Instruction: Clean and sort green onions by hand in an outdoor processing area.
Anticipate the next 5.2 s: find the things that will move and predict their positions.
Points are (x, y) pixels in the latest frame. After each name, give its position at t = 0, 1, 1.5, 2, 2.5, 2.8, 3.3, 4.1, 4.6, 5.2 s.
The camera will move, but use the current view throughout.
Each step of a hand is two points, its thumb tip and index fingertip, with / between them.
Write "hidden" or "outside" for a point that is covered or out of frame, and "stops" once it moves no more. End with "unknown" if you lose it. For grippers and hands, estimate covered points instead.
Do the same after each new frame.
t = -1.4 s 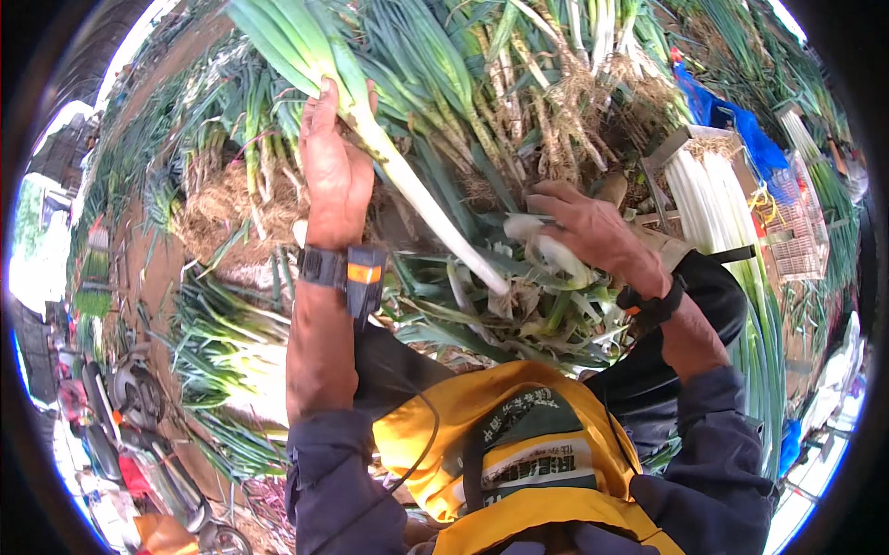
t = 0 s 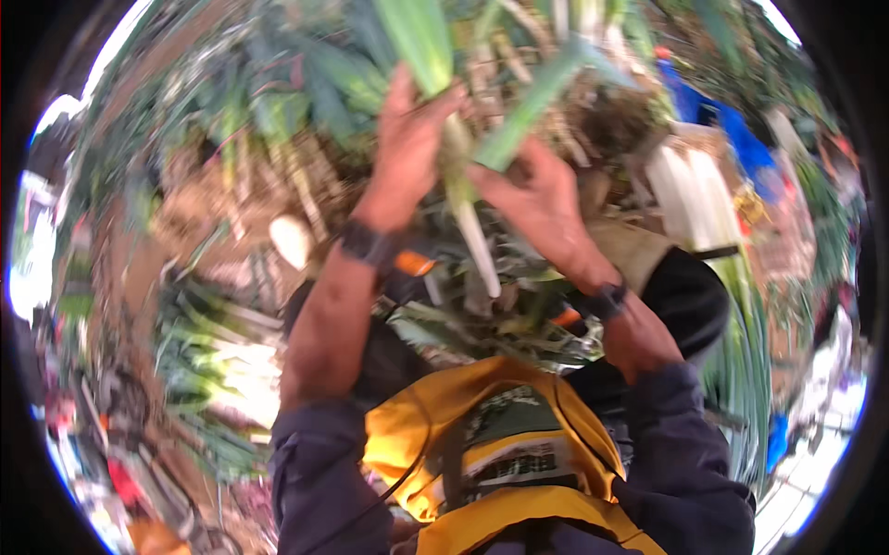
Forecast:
long green onion with white stalk: (447, 118) (401, 108) (362, 113) (406, 109) (409, 113) (370, 122) (352, 129) (369, 126) (361, 141) (321, 140)
long green outer onion leaf: (531, 105) (509, 162) stops
left hand: (457, 90)/(443, 60) (379, 63)/(372, 45) (323, 49)/(322, 40) (376, 62)/(373, 47) (389, 60)/(387, 37) (326, 51)/(323, 43) (298, 69)/(290, 68) (299, 69)/(341, 55) (275, 85)/(329, 63) (221, 96)/(257, 78)
right hand: (473, 164)/(472, 143) (433, 155)/(440, 132) (509, 291)/(515, 277) (448, 156)/(461, 129) (452, 186)/(453, 177) (493, 338)/(498, 332) (468, 267)/(462, 264) (414, 163)/(410, 154) (412, 156)/(412, 135) (560, 191)/(558, 192)

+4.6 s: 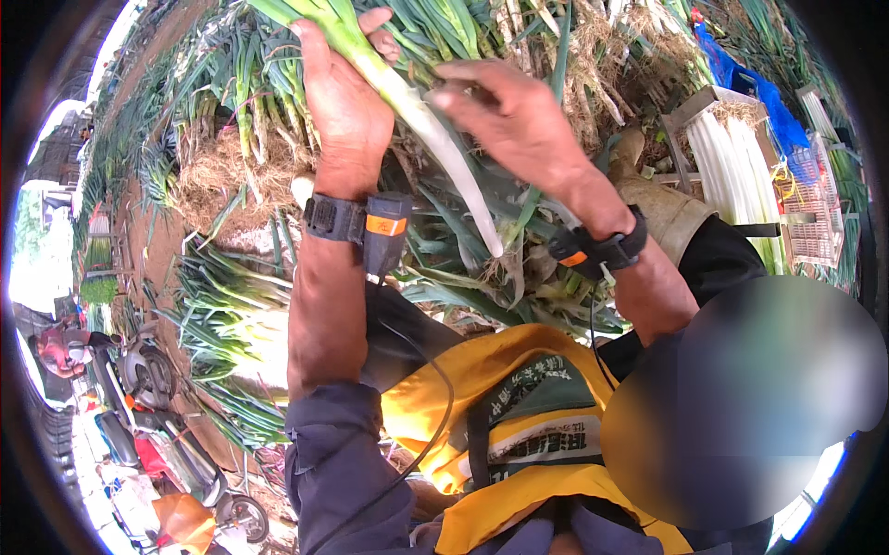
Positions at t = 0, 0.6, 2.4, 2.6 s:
long green onion with white stalk: (389, 86) (343, 87) (363, 60) (362, 46)
left hand: (286, 32)/(348, 6) (226, 51)/(268, 30) (178, 117)/(167, 122) (270, 37)/(294, 36)
right hand: (448, 101)/(447, 79) (605, 147)/(603, 149) (460, 410)/(397, 422) (510, 413)/(457, 390)

